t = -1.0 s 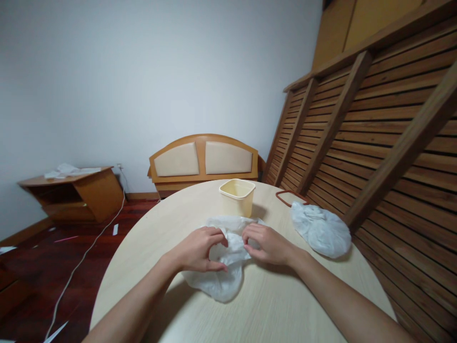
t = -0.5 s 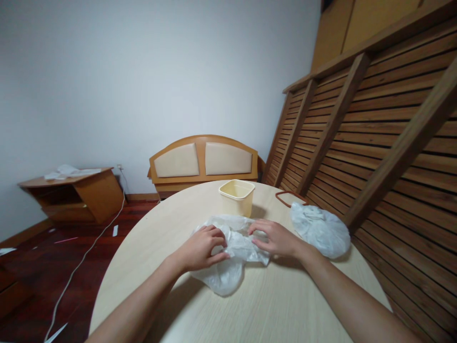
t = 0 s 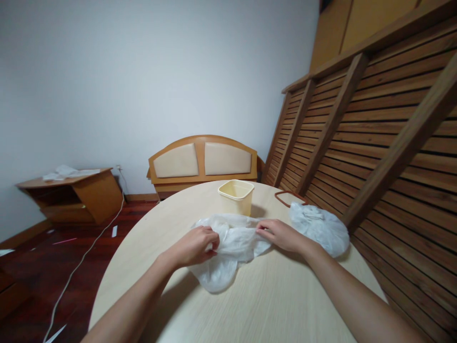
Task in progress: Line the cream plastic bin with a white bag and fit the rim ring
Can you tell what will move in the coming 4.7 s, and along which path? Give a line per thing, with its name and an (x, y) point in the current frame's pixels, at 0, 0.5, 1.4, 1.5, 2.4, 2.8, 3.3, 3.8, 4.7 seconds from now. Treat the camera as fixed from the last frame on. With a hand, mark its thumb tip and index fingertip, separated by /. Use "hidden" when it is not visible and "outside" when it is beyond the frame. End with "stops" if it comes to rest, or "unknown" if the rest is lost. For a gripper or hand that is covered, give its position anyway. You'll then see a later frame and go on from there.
white plastic bag: (228, 250) (229, 251) (222, 260) (222, 261) (237, 268) (238, 272) (246, 276) (253, 242) (262, 277)
left hand: (212, 253)/(215, 252) (219, 245)/(222, 241) (217, 224)/(213, 231) (218, 224)/(213, 232) (225, 236)/(222, 220) (220, 240)/(223, 232) (234, 243)/(231, 233) (225, 257)/(224, 231) (213, 229)/(212, 225)
right hand: (256, 231)/(257, 237) (261, 220)/(260, 226) (245, 247)/(242, 237) (243, 243)/(243, 240) (248, 230)/(243, 221) (244, 246)/(240, 221) (251, 227)/(244, 225) (268, 206)/(266, 206) (263, 230)/(272, 244)

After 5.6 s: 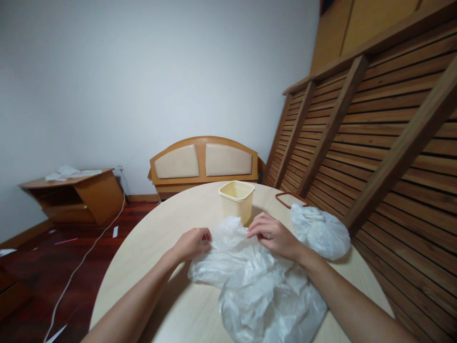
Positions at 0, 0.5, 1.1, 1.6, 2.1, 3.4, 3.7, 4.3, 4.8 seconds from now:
white plastic bag: (260, 282) (258, 289) (254, 287) (255, 288) (254, 281) (268, 290) (267, 287) (259, 263) (264, 208)
left hand: (208, 246)/(209, 243) (230, 241)/(232, 221) (216, 219)/(216, 223) (225, 231)/(225, 219) (209, 213)/(209, 217) (210, 244)/(217, 241) (207, 239)/(214, 235) (224, 204)/(228, 192) (223, 197)/(227, 194)
right hand: (258, 234)/(246, 240) (247, 246)/(238, 249) (247, 244)/(240, 246) (247, 242)/(239, 244) (253, 231)/(246, 231) (225, 265)/(227, 236) (233, 276)/(230, 239) (253, 240)/(239, 239) (270, 180)/(255, 177)

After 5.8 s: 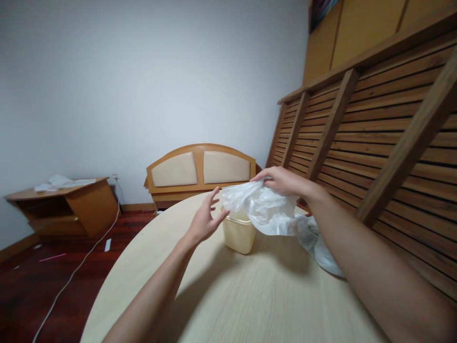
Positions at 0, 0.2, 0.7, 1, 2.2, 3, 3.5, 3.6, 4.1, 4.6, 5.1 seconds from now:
white plastic bag: (264, 208) (264, 210) (272, 218) (265, 220) (260, 225) (255, 241) (252, 236) (253, 238) (255, 242) (256, 230) (247, 238)
left hand: (227, 211)/(219, 188) (231, 210)/(228, 191) (236, 210)/(240, 207) (232, 206)/(236, 199) (239, 217)/(237, 221) (228, 206)/(227, 210) (216, 200)/(215, 205) (214, 201)/(214, 206) (215, 206)/(214, 209) (212, 206)/(211, 208) (210, 220)/(209, 221)
right hand: (267, 183)/(250, 184) (267, 186)/(250, 188) (261, 196)/(250, 196) (252, 199)/(242, 201) (249, 192)/(248, 203) (258, 206)/(255, 207) (253, 211)/(248, 215) (256, 202)/(251, 209) (262, 233)/(259, 218) (268, 193)/(265, 183) (262, 194)/(260, 196)

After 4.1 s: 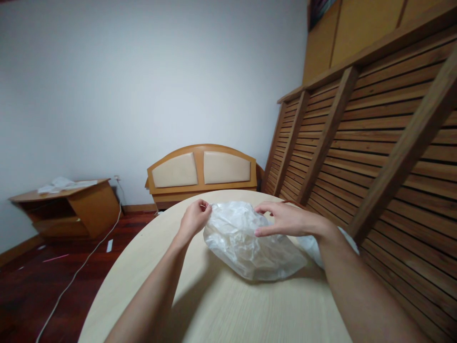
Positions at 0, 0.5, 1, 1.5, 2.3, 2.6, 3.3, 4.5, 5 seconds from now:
white plastic bag: (248, 243) (251, 231) (242, 238) (247, 242) (242, 241) (244, 244) (247, 253) (247, 260) (250, 253)
left hand: (211, 207)/(209, 210) (208, 206)/(206, 209) (205, 221)/(205, 222) (220, 205)/(221, 202) (212, 217)/(210, 223) (222, 209)/(222, 207) (229, 210)/(228, 208) (219, 217)/(217, 220) (215, 218)/(213, 223)
right hand: (254, 234)/(253, 219) (263, 193)/(260, 183) (258, 194)/(256, 196) (262, 214)/(260, 212) (251, 202)/(248, 194) (250, 204)/(246, 205) (249, 202)/(248, 207) (257, 220)/(267, 222) (265, 209)/(269, 215)

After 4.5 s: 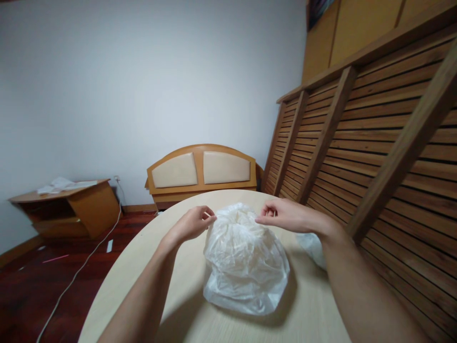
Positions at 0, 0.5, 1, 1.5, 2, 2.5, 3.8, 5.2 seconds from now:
white plastic bag: (244, 259) (247, 253) (245, 253) (242, 254) (241, 261) (241, 261) (243, 265) (236, 255)
left hand: (217, 217)/(215, 220) (213, 218)/(211, 223) (214, 220)/(212, 221) (201, 221)/(200, 220) (218, 223)/(216, 222) (218, 216)/(215, 217) (225, 218)/(224, 217) (220, 209)/(224, 207)
right hand: (254, 220)/(264, 222) (262, 209)/(267, 215) (252, 230)/(256, 229) (275, 234)/(281, 236) (257, 241)/(257, 235) (258, 234)/(269, 238) (244, 212)/(243, 216) (254, 196)/(252, 202)

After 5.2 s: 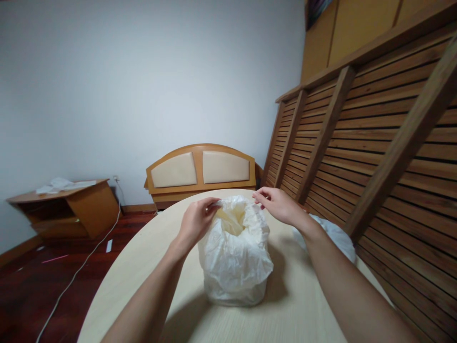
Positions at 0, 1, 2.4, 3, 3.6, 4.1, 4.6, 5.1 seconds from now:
white plastic bag: (236, 252) (248, 240) (251, 227) (254, 251) (248, 273) (243, 273) (242, 269) (240, 268)
cream plastic bin: (234, 243) (245, 230) (248, 219) (244, 237) hidden hidden hidden hidden
left hand: (219, 207)/(223, 205) (217, 202)/(215, 199) (229, 227)/(225, 228) (225, 208)/(224, 203) (216, 218)/(215, 223) (211, 221)/(211, 226) (217, 214)/(216, 217) (213, 218)/(211, 225)
right hand: (253, 194)/(252, 200) (258, 193)/(254, 188) (267, 189)/(266, 181) (253, 199)/(253, 199) (242, 211)/(251, 220) (251, 218)/(257, 223) (250, 207)/(253, 216) (248, 234)/(240, 210)

